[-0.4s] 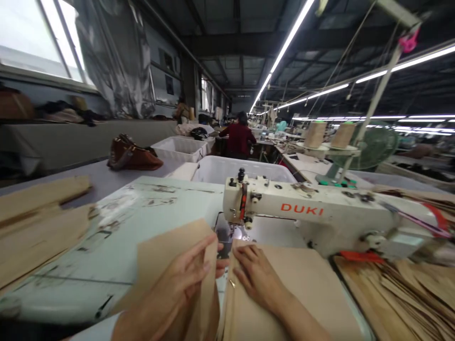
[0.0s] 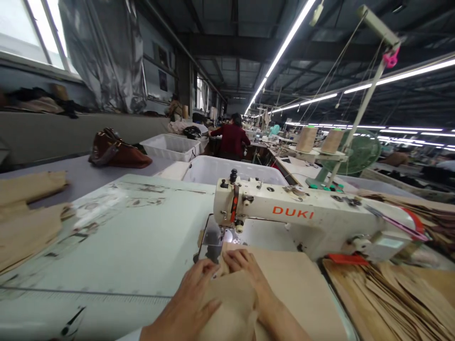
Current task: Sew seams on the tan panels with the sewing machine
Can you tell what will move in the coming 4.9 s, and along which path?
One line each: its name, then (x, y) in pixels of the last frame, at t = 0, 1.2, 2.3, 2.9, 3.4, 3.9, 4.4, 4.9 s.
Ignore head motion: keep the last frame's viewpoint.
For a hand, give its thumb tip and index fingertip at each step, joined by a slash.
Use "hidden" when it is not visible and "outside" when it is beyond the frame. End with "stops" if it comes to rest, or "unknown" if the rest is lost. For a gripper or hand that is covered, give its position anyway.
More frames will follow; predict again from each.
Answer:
tan fabric panel with slit opening: (227, 308) (166, 294) (173, 296) (192, 286) (192, 276) (187, 275) (182, 288) (183, 286)
tan fabric panel with zipper: (284, 294) (282, 294) (293, 310) (293, 297) (279, 279) (274, 277) (270, 282) (267, 279)
left hand: (216, 288)/(223, 268) (215, 258)/(217, 263) (241, 270)/(230, 271) (219, 279)/(228, 256) (220, 249)/(226, 241) (213, 274)/(219, 247) (216, 273)/(225, 252) (216, 276)/(225, 251)
right hand: (227, 277)/(220, 256) (226, 274)/(222, 257) (228, 274)/(226, 267) (232, 275)/(221, 267) (233, 276)/(222, 267) (232, 276)/(224, 272) (231, 275)/(222, 267) (229, 272)/(222, 261)

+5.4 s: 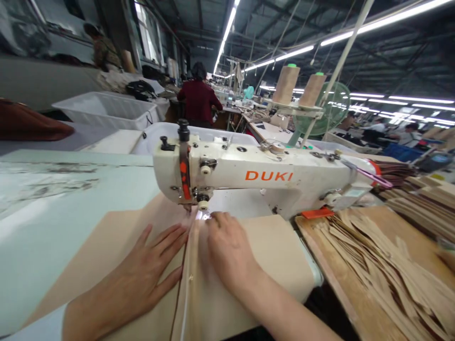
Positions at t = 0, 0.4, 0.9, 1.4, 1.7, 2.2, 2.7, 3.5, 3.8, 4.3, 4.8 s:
tan fabric panel with slit opening: (128, 270) (127, 285) (125, 280) (126, 280) (125, 280) (126, 280) (127, 277) (124, 255) (123, 249) (126, 261) (94, 327)
tan fabric panel with zipper: (252, 265) (252, 260) (250, 252) (249, 253) (248, 253) (249, 253) (251, 249) (245, 234) (245, 230) (242, 245) (244, 260)
left hand: (177, 266)/(191, 237) (181, 268)/(191, 235) (181, 269)/(189, 234) (181, 270)/(187, 234) (180, 268)/(187, 233) (179, 270)/(187, 233) (179, 274)/(189, 236) (178, 252)/(188, 218) (177, 253)/(187, 218) (178, 252)/(188, 220) outside
right hand: (210, 239)/(205, 234) (208, 233)/(199, 239) (209, 239)/(191, 236) (206, 240)/(186, 235) (202, 241)/(186, 240) (203, 241)/(185, 235) (213, 244)/(193, 232) (203, 227)/(189, 216) (204, 228)/(188, 217) (202, 226)/(187, 213) unknown

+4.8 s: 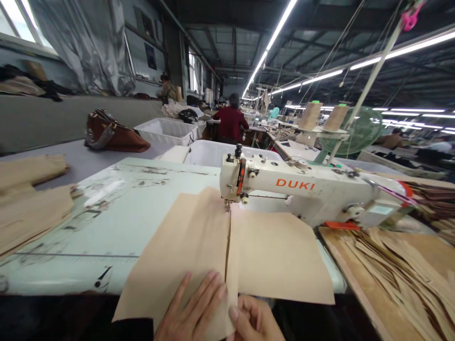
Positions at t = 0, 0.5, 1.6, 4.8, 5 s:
tan fabric panel with slit opening: (185, 258) (184, 228) (184, 241) (189, 221) (187, 224)
tan fabric panel with zipper: (273, 245) (276, 257) (278, 253) (274, 221) (274, 224)
left hand: (204, 314)/(226, 292) (212, 229)/(219, 244) (196, 284)/(223, 271) (216, 265)/(230, 240) (217, 273)/(230, 241)

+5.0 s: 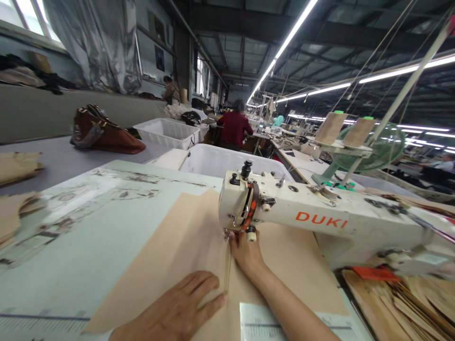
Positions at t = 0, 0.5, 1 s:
tan fabric panel with slit opening: (172, 263) (175, 253) (185, 237)
tan fabric panel with zipper: (286, 265) (286, 260) (285, 252)
left hand: outside/(228, 302) (214, 312)/(232, 287) (219, 304)/(234, 259)
right hand: (237, 234)/(233, 228) (236, 250)/(228, 242) (240, 252)/(227, 249)

